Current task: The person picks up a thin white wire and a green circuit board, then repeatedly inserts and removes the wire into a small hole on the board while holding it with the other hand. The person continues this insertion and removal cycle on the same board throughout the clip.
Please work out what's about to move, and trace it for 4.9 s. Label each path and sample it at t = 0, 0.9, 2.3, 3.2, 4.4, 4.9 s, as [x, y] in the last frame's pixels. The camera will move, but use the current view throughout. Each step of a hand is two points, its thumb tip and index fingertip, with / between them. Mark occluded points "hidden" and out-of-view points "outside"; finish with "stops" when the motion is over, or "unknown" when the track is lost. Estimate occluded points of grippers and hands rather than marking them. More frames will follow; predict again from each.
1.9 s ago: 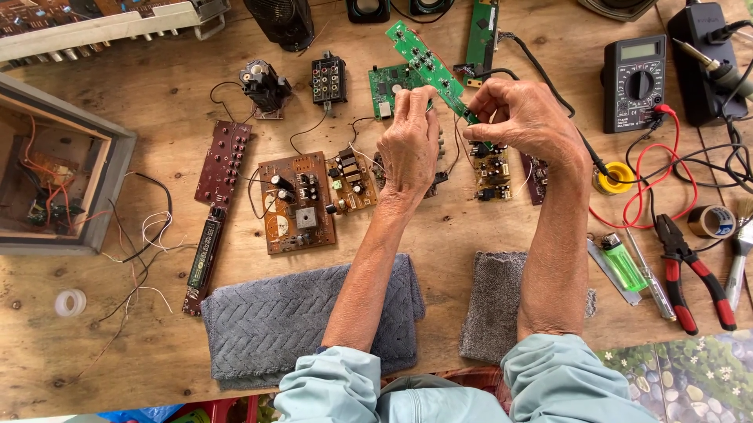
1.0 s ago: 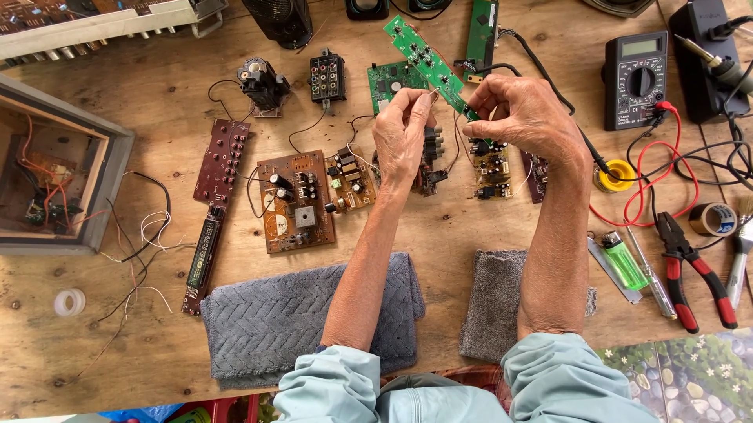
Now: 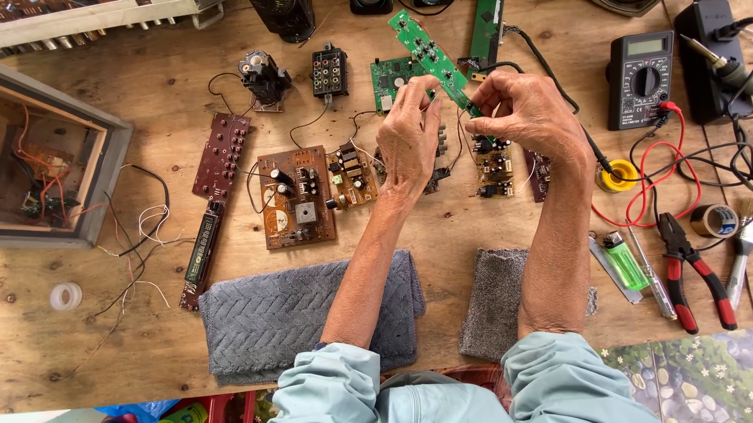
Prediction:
left hand: [435, 101]/[437, 89] [427, 95]/[433, 94] [420, 99]/[432, 93] [423, 98]/[426, 103] stops

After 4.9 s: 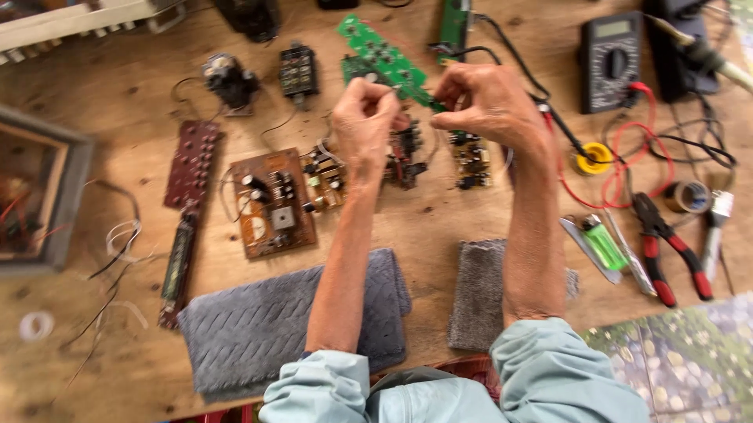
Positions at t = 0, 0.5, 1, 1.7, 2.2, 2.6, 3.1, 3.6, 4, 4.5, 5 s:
left hand: [391, 97]/[392, 100] [393, 93]/[392, 89] [397, 96]/[390, 85] [398, 97]/[395, 89] [394, 85]/[392, 92] [394, 92]/[391, 96] [396, 92]/[394, 96] [400, 94]/[399, 97] [400, 93]/[398, 96] [398, 95]/[398, 86] [399, 96]/[399, 87]
right hand: [438, 124]/[441, 108] [430, 122]/[440, 102] [429, 121]/[439, 104] [433, 125]/[439, 107] [436, 125]/[439, 108] [437, 124]/[439, 108] [427, 128]/[432, 107] [428, 120]/[437, 105] [429, 119]/[438, 103] [427, 110]/[442, 97] [427, 108]/[441, 98]

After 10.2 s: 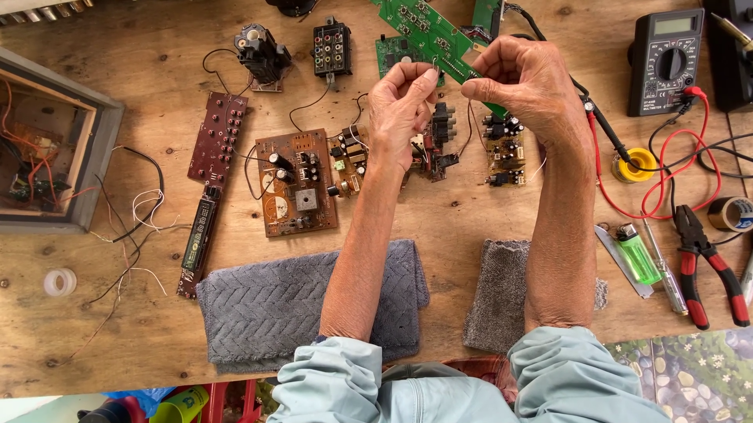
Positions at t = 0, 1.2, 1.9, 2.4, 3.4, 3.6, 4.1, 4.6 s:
thin white wire: [434, 65] [433, 63] [434, 69] [436, 68] [419, 77] stops

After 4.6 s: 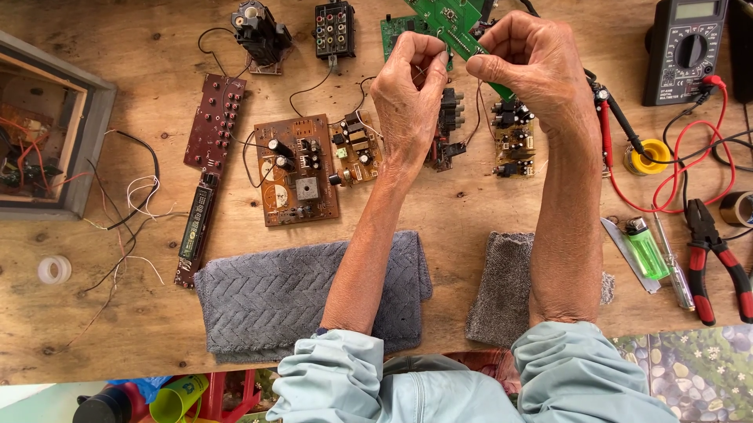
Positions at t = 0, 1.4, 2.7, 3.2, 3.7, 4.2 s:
long green circuit board: [455, 21] [459, 33] [461, 45] [460, 45] [460, 41] [462, 29]
thin white wire: [426, 63] [425, 71] hidden hidden hidden [436, 44]
left hand: [440, 57]/[442, 58] [445, 59]/[445, 61] [447, 58]/[446, 63] [446, 57]/[446, 62] [444, 58]/[444, 62] [437, 52]/[434, 39]

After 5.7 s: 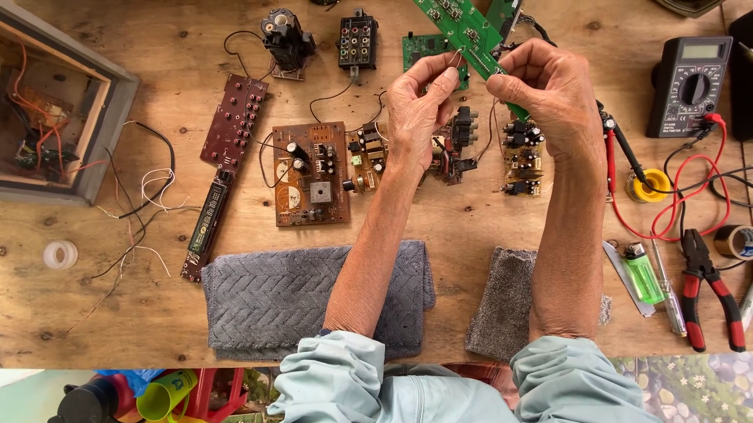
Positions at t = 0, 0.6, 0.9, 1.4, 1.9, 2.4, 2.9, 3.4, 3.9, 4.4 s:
left hand: [454, 71]/[459, 58] [449, 67]/[455, 64] [448, 64]/[453, 63] [440, 56]/[460, 68] [440, 54]/[456, 70] [451, 67]/[458, 72] [456, 73]/[463, 65] [455, 71]/[460, 69] [451, 76]/[456, 72] [455, 69]/[456, 71]

